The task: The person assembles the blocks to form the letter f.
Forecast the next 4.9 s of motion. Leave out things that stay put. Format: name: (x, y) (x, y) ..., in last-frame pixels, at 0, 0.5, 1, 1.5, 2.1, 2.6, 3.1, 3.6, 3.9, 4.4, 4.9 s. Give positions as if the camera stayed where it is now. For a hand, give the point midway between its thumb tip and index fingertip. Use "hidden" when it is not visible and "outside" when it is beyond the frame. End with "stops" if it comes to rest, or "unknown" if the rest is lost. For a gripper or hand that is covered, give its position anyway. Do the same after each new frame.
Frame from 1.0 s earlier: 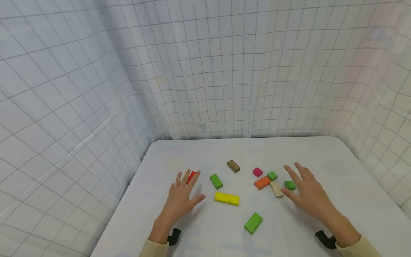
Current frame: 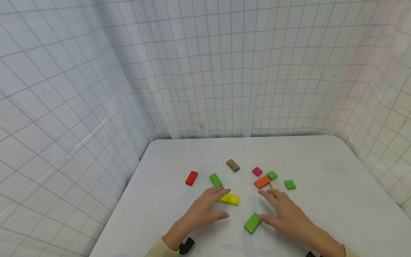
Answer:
green rectangular block: (252, 223) (252, 223) (253, 222) (252, 222) (251, 222) (251, 218) (249, 213) stops
left hand: (223, 202) (235, 217) (237, 219) (239, 217) (240, 220) (240, 219) (239, 215) (239, 215) (238, 213) (227, 198) (223, 196)
right hand: (251, 204) (250, 217) (250, 220) (248, 219) (243, 224) (244, 220) (242, 215) stops

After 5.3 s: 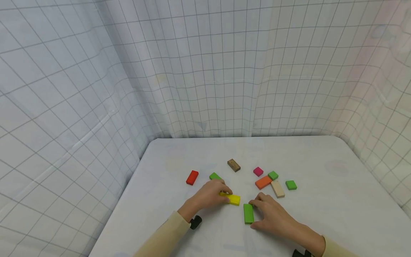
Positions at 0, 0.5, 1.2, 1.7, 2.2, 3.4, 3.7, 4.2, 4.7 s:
long yellow block: (230, 198) (230, 199) (230, 202) (230, 197) (234, 192) (243, 192) stops
left hand: (225, 198) (224, 198) (224, 199) (226, 190) (230, 185) (235, 186) (236, 189) stops

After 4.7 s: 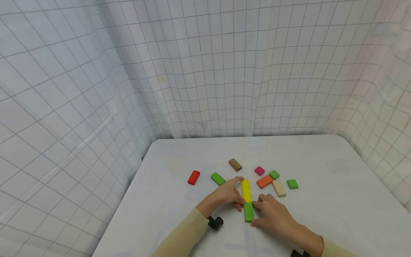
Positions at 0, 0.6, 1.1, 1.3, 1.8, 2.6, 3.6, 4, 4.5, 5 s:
brown wooden block: (235, 165) (235, 165) (235, 165) (235, 165) (235, 165) (234, 165) (236, 165) (239, 165) (244, 166) (245, 170)
right hand: (245, 216) (246, 214) (248, 187) (246, 178) (238, 165) (229, 163) (230, 165) (232, 166) (237, 166) (239, 171)

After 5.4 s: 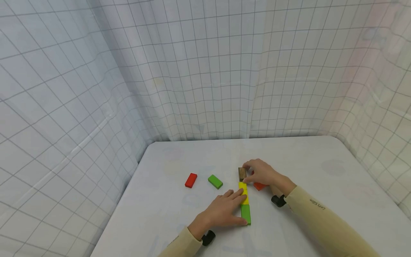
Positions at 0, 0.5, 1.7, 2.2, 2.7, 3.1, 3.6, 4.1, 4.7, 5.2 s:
right hand: (236, 175) (235, 176) (235, 175) (235, 174) (241, 171) (251, 174) (261, 186) (265, 191) stops

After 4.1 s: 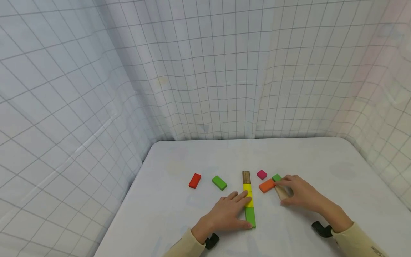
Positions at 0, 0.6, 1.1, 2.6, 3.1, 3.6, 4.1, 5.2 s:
beige wooden block: (282, 192) (282, 193) (280, 192) (256, 164) (250, 162) (246, 164) stops
right hand: (270, 193) (273, 194) (271, 192) (248, 163) (242, 162) (238, 164) stops

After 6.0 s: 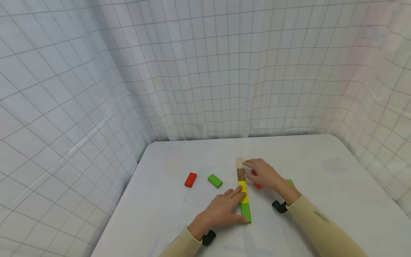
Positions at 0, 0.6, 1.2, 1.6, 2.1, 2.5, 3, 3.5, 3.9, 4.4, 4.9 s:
green rectangular block: (215, 181) (215, 181) (215, 181) (216, 181) (216, 181) (216, 181) (216, 180) (217, 179) (219, 177) (223, 172) (227, 172)
left hand: (241, 206) (232, 193) (213, 179) (210, 181) (212, 182) (212, 182) (211, 182) (211, 181) (213, 178) (217, 172) (220, 172)
right hand: (237, 170) (239, 186) (237, 194) (237, 195) unknown

